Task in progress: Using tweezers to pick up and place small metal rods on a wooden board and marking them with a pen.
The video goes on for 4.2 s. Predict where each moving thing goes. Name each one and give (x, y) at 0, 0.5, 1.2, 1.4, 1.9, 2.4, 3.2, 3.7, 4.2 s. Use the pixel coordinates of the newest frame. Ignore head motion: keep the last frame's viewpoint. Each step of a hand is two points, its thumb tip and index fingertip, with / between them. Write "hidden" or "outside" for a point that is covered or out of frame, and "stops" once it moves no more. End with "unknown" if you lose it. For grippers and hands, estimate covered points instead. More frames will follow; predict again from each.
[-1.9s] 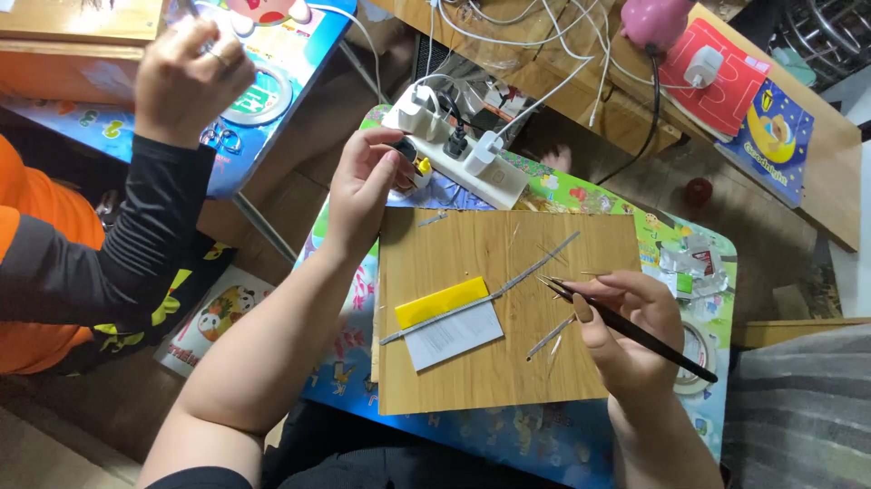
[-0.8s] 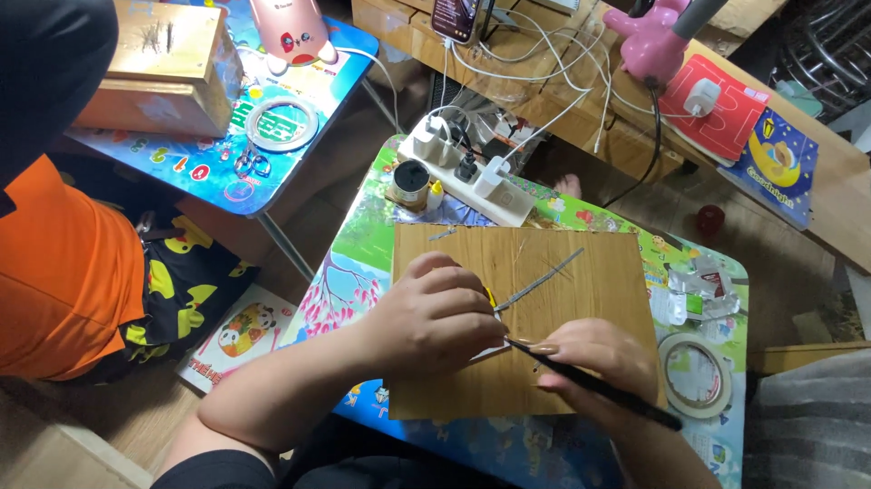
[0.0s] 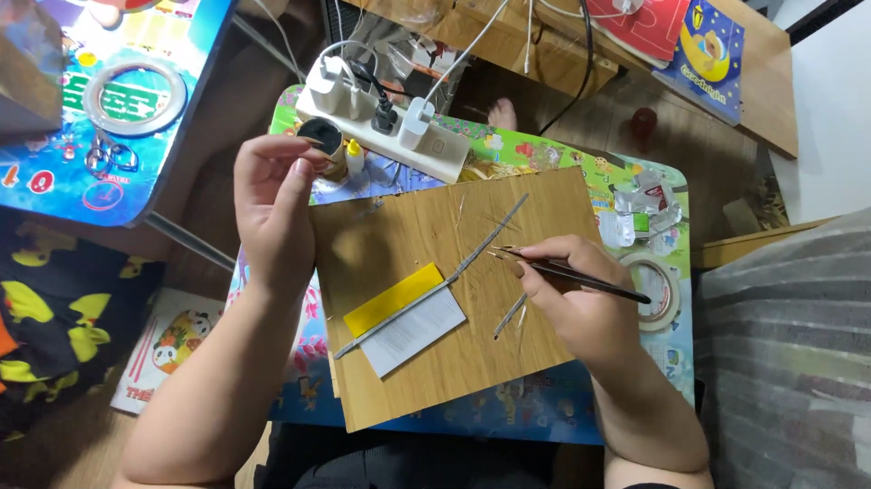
black tweezers: (577, 277) (569, 282) (569, 314) (530, 316) (509, 316) stops
left hand: (304, 161)/(304, 143) (309, 165)/(307, 145) (345, 181)/(341, 150) (347, 189)/(341, 154) (363, 212)/(352, 152) (392, 242)/(379, 174) (383, 274)/(399, 202) (371, 275)/(426, 235) (370, 289)/(429, 237)
right hand: (518, 267)/(522, 252) (515, 265)/(524, 254) (509, 328)/(525, 305) (473, 330)/(489, 308) (449, 327)/(472, 301) stops

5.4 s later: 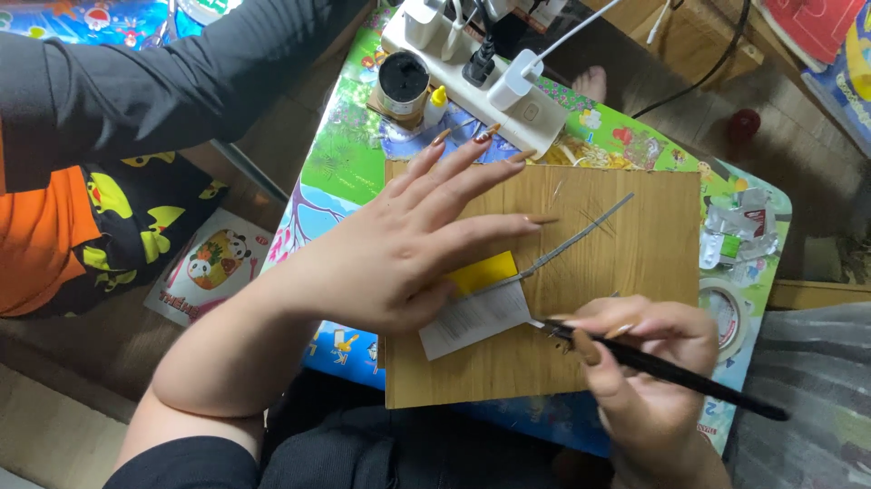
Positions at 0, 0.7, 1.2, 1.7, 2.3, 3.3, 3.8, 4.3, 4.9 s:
black tweezers: (664, 369) (646, 327) (645, 329) (629, 385) (584, 358) (578, 360) (576, 360) (579, 363) (652, 333)
left hand: (430, 281)/(531, 226) (448, 266)/(527, 213) (447, 260)/(526, 209) (431, 256)/(511, 180) (431, 241)/(507, 165) (449, 251)/(529, 206) (435, 276)/(536, 228) (458, 285)/(542, 225) (468, 272)/(525, 194)
right hand: (579, 345)/(641, 330) (570, 299)/(610, 274) (579, 301)/(614, 284) (557, 356)/(598, 341) (522, 349)/(551, 324) (516, 349)/(541, 324) (511, 347)/(537, 322) (512, 349)/(543, 323) (586, 308)/(622, 276)

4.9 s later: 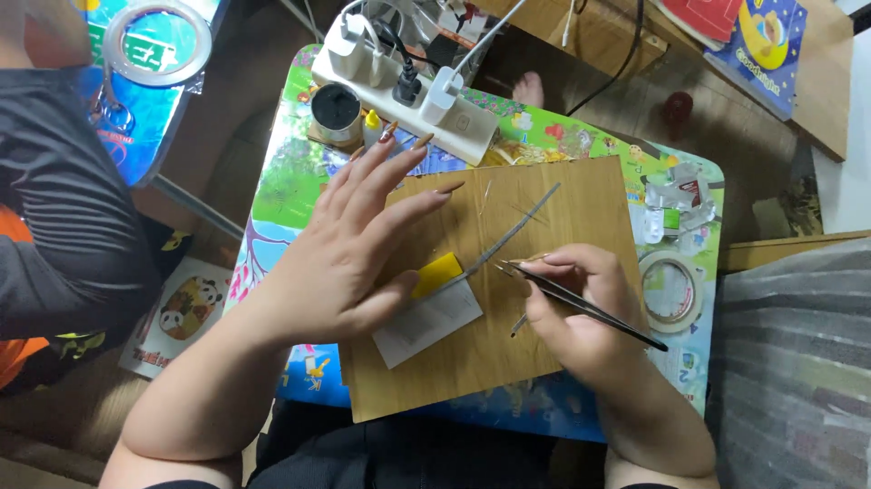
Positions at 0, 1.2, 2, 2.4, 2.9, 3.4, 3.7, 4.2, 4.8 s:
black tweezers: (587, 307) (545, 318) (532, 309) (533, 311) (530, 312) (531, 314) (532, 316) (588, 326) (590, 295)
left hand: (407, 276)/(443, 196) (417, 268)/(440, 186) (418, 286)/(445, 188) (421, 286)/(445, 189) (414, 269)/(448, 197) (400, 301)/(464, 218) (405, 291)/(467, 217) (405, 302)/(459, 206) (412, 267)/(443, 195)
right hand: (527, 294)/(552, 259) (480, 318)/(505, 294) (466, 315)/(492, 289) (465, 314)/(494, 287) (466, 315)/(494, 291) (467, 318)/(497, 292) (468, 320)/(497, 292) (517, 317)/(555, 293) (522, 279)/(554, 249)

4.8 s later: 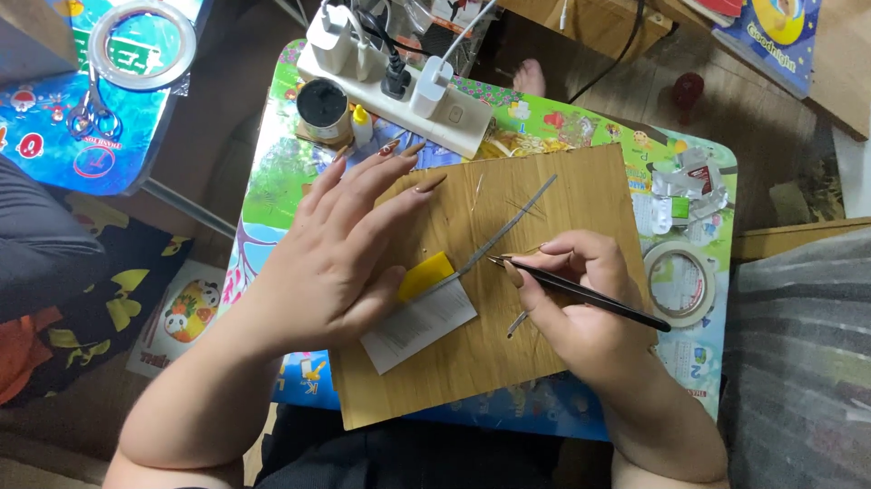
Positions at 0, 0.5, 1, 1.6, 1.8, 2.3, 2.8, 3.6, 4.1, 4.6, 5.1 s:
black tweezers: (585, 295) (595, 290) (572, 310) (541, 312) (539, 316) (536, 318) (533, 320) (534, 322) (523, 327) (513, 328) (512, 329)
left hand: (397, 270)/(424, 195) (396, 269)/(421, 188) (394, 262)/(418, 179) (391, 263)/(422, 181) (390, 264)/(423, 180) (390, 264)/(421, 182) (388, 276)/(428, 189) (391, 310)/(441, 209) (369, 274)/(433, 204) (371, 279)/(434, 207) (383, 279)/(438, 204)
right hand: (514, 280)/(547, 247) (522, 278)/(563, 250) (495, 313)/(531, 279) (472, 316)/(500, 285) (473, 322)/(502, 290) (470, 326)/(497, 292) (469, 326)/(494, 296) (467, 326)/(493, 290) (458, 327)/(474, 303) (449, 327)/(459, 303) (448, 328)/(460, 299)

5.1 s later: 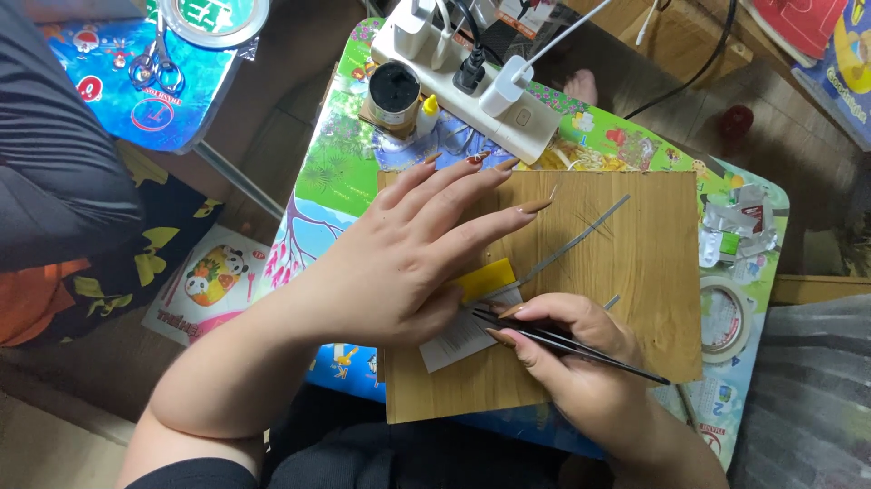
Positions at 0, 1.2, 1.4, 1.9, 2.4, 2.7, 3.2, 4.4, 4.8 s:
black tweezers: (572, 348) (657, 315) (659, 310) (606, 347) (606, 349) (601, 353) stops
left hand: (452, 280)/(530, 213) (494, 265)/(506, 180) (491, 265)/(503, 180) (495, 263)/(503, 179) (497, 265)/(509, 175) stops
right hand: (503, 337)/(519, 310) (591, 290)/(621, 263) (602, 287)/(620, 268) (526, 335)/(555, 306) (536, 340)/(572, 313) (534, 341)/(568, 314) (526, 343)/(557, 318) stops

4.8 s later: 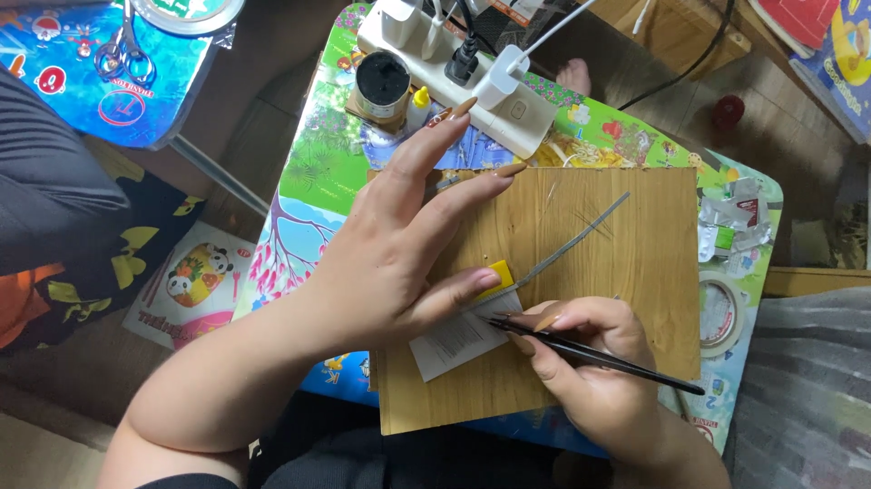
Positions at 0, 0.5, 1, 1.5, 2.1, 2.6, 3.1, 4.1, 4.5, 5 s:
black tweezers: (597, 356) (601, 358) (597, 359) (601, 358) (587, 363) (588, 373) (608, 357) (597, 338) stops
left hand: (496, 274)/(506, 177) (497, 272)/(508, 175) (499, 273)/(508, 175) (497, 274)/(509, 176) (496, 274)/(505, 177) (497, 275)/(507, 178) (496, 272)/(504, 176) (497, 275)/(503, 172) (496, 271)/(504, 172) (469, 285)/(516, 200)
right hand: (523, 349)/(557, 323) (529, 348)/(565, 326) (524, 347)/(557, 321) (524, 345)/(562, 324) (520, 354)/(552, 329) (518, 360)/(549, 337) (532, 345)/(572, 323) (520, 331)/(560, 310) stops

